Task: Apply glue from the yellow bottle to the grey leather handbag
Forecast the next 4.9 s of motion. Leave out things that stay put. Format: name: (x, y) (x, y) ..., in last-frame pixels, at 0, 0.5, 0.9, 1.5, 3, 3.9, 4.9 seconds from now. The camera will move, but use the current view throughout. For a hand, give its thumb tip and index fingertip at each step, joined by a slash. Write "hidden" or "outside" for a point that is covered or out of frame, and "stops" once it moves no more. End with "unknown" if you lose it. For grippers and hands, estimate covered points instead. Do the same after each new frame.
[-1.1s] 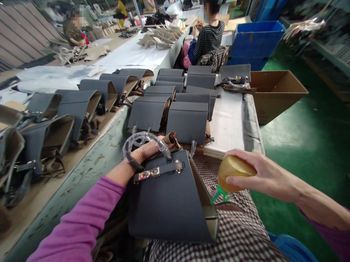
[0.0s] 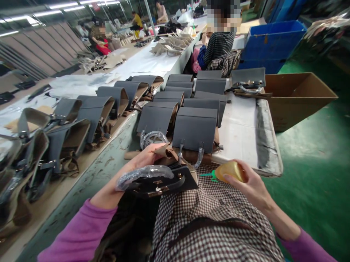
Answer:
yellow glue bottle with green nozzle: (230, 172) (214, 166) (213, 166) (214, 172) hidden (221, 189) (222, 183)
grey leather handbag with tan lining: (163, 178) (163, 182) (158, 188) (158, 190) (164, 206) stops
left hand: (173, 160)/(174, 162) (166, 161)/(161, 168) (166, 169)/(160, 177) (166, 171)/(160, 179) (165, 212)/(162, 216) (166, 212)/(163, 216) (167, 210)/(163, 214)
right hand: (225, 174)/(230, 163) (209, 169)/(213, 158) (208, 167)/(211, 160) (209, 172)/(212, 166) unknown

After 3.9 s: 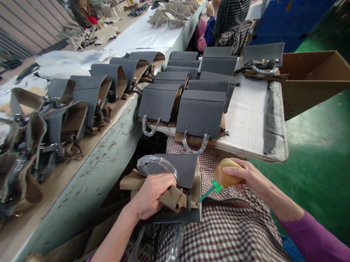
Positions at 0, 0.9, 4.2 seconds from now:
yellow glue bottle with green nozzle: (227, 173) (227, 167) (228, 164)
grey leather handbag with tan lining: (171, 189) (171, 187) (176, 167)
left hand: (172, 193)/(170, 196) (174, 191)/(170, 195) (131, 196)/(102, 193)
right hand: (224, 169)/(221, 170) (224, 163)/(225, 163) (237, 154)/(226, 153)

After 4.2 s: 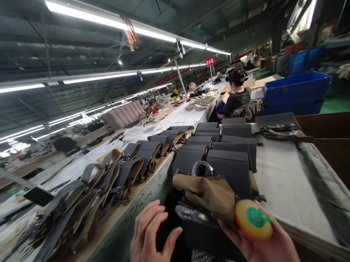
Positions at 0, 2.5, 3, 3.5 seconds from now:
yellow glue bottle with green nozzle: (253, 220) (247, 219) (285, 217) (267, 203)
grey leather handbag with tan lining: (208, 215) (201, 233) (188, 243) (209, 257)
left hand: (178, 228)/(164, 219) (194, 222)/(198, 225) (176, 189)/(178, 193) (201, 194)/(204, 197)
right hand: (257, 209)/(250, 208) (243, 199)/(231, 214) (290, 217)/(279, 204) (261, 203)/(264, 188)

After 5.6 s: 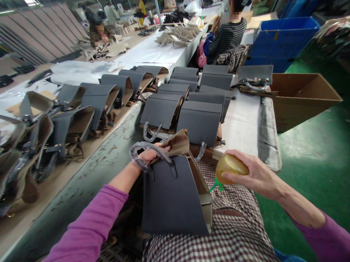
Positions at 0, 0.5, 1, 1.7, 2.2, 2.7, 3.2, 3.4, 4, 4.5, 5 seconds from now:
yellow glue bottle with green nozzle: (231, 169) (243, 161) (224, 164) (220, 166) (222, 171) (226, 174) (224, 181) (226, 181) (225, 177) (226, 177) (228, 184)
grey leather handbag with tan lining: (174, 195) (165, 174) (165, 175) (166, 176) (168, 185) (168, 191) (167, 204) (167, 205) (170, 205) (171, 205) (170, 202)
left hand: (172, 150)/(174, 150) (158, 150)/(156, 151) unknown
right hand: (223, 171)/(223, 158) (241, 158)/(238, 154) (219, 166)/(224, 155) (216, 166)/(218, 158) (217, 173)/(218, 164) (224, 172)/(224, 167) (218, 184)/(222, 172) (220, 184)/(223, 172) (220, 177)/(222, 170) (222, 173)/(222, 173) (224, 179)/(222, 181)

